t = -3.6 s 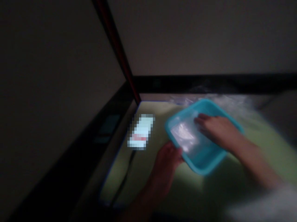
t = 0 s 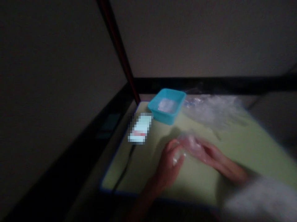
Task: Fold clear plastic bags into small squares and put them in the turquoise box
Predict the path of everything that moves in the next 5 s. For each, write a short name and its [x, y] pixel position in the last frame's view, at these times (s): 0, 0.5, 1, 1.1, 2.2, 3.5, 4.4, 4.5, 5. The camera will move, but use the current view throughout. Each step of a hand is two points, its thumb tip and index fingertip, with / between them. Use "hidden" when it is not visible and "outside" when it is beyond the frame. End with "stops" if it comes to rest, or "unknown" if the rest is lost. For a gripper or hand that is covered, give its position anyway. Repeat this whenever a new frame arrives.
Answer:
clear plastic bag: [188, 147] [182, 150] [184, 158] [182, 155] [178, 149] [182, 150] [187, 157] [188, 157] [187, 154]
left hand: [183, 158]/[185, 150] [171, 147]/[171, 149] [175, 151]/[175, 154] [170, 147]/[170, 148] [168, 155]/[160, 136] [176, 161]/[174, 142] [179, 164]/[176, 144] [183, 151]/[180, 137] [189, 136]/[183, 124]
right hand: [196, 142]/[188, 143] [192, 150]/[186, 142] [186, 156]/[186, 137] [187, 153]/[187, 139] [195, 161]/[185, 149] [187, 158]/[179, 149] [195, 141]/[192, 132] [193, 140]/[189, 132] [195, 134]/[190, 127]

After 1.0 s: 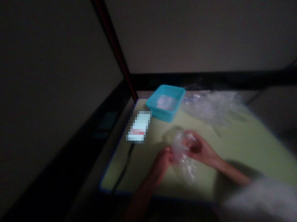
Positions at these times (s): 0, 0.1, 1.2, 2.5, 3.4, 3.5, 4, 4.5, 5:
clear plastic bag: [184, 155] [182, 152] [178, 147] [182, 147] [187, 154] [188, 154] [187, 151] [186, 150] [183, 148]
left hand: [175, 149]/[175, 152] [170, 145]/[170, 145] [168, 153]/[159, 134] [176, 158]/[174, 140] [179, 161]/[176, 141] [183, 148]/[179, 134] [189, 133]/[182, 121] [184, 137]/[179, 127] [168, 149]/[163, 136]
right hand: [186, 154]/[185, 134] [187, 150]/[187, 136] [195, 159]/[185, 146] [187, 155]/[179, 147] [195, 138]/[191, 129] [193, 137]/[188, 129] [195, 131]/[190, 124] [179, 126]/[175, 119] [181, 129]/[178, 118]

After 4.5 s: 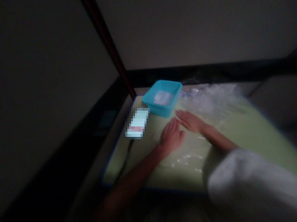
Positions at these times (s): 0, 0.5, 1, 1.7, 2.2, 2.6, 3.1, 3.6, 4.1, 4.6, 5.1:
clear plastic bag: [185, 145] [183, 143] [181, 143] [186, 144] [185, 143] [184, 143] [177, 139] stops
left hand: [183, 133]/[178, 122] [167, 145]/[162, 132] [166, 145]/[162, 132] [187, 156]/[182, 138] [167, 161]/[166, 143] [166, 161]/[169, 152] [165, 160]/[169, 152] [170, 171]/[176, 158] [170, 169]/[174, 153] [169, 169]/[175, 153] [180, 182]/[182, 159]
right hand: [178, 122]/[174, 114] [180, 124]/[176, 114] [198, 167]/[193, 141] [199, 166]/[194, 141] [213, 175]/[201, 156] [211, 171]/[209, 173] [189, 139]/[187, 141] [187, 138]/[185, 139] [190, 153]/[182, 148] [191, 181]/[174, 164] [190, 163]/[180, 139]

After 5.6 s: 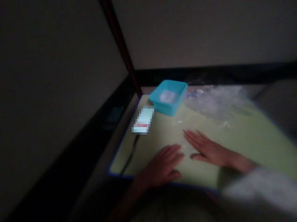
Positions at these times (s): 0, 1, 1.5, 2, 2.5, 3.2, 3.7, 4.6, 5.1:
clear plastic bag: [182, 138] [182, 141] [183, 141] [183, 141] [183, 141] [183, 143] [185, 144] [185, 144] [187, 145]
left hand: [182, 178]/[185, 157] [175, 126]/[178, 117] [177, 126]/[179, 116] [179, 123]/[179, 116] [181, 121]/[181, 119] [184, 129]/[188, 122] [189, 135]/[188, 123] [185, 181]/[190, 167] [216, 205]/[214, 185]
right hand: [192, 159]/[186, 137] [197, 141]/[190, 131] [198, 140]/[191, 131] [197, 143]/[191, 134] [198, 144]/[192, 136] [196, 146]/[191, 128] [195, 149]/[192, 128] [194, 144]/[188, 138] [192, 151]/[185, 141]

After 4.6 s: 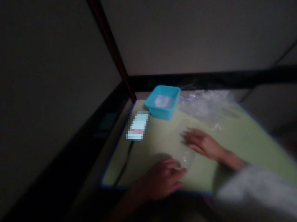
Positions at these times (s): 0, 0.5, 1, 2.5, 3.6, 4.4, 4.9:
left hand: [181, 186]/[186, 172] [213, 209]/[210, 188] [169, 132]/[174, 127] [182, 157]/[188, 147] [167, 187]/[173, 157] [169, 164]/[178, 160] unknown
right hand: [189, 147]/[183, 142] [188, 154]/[180, 145] [198, 135]/[193, 133] [197, 134]/[193, 133] [211, 177]/[209, 177] [206, 168]/[194, 158] [204, 160]/[198, 162]

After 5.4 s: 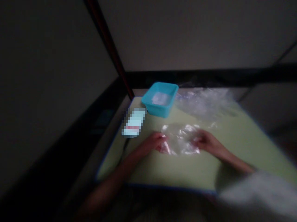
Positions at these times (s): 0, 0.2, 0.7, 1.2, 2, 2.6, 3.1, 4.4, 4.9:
clear plastic bag: [180, 139] [179, 139] [180, 140] [180, 141] [180, 144] [180, 143] [181, 141] [171, 140] [177, 142]
left hand: [167, 138]/[167, 141] [163, 136]/[161, 134] [161, 152]/[156, 136] [162, 151]/[158, 135] [180, 158]/[179, 139] [179, 169]/[180, 146] [171, 162]/[174, 148] [164, 129]/[161, 127] [162, 131]/[162, 120]
right hand: [192, 144]/[192, 136] [194, 144]/[195, 133] [197, 147]/[200, 132] [197, 147]/[198, 135] [186, 165]/[181, 141] [190, 170]/[185, 144] [202, 158]/[197, 158] [188, 135]/[193, 138] [195, 151]/[200, 151]

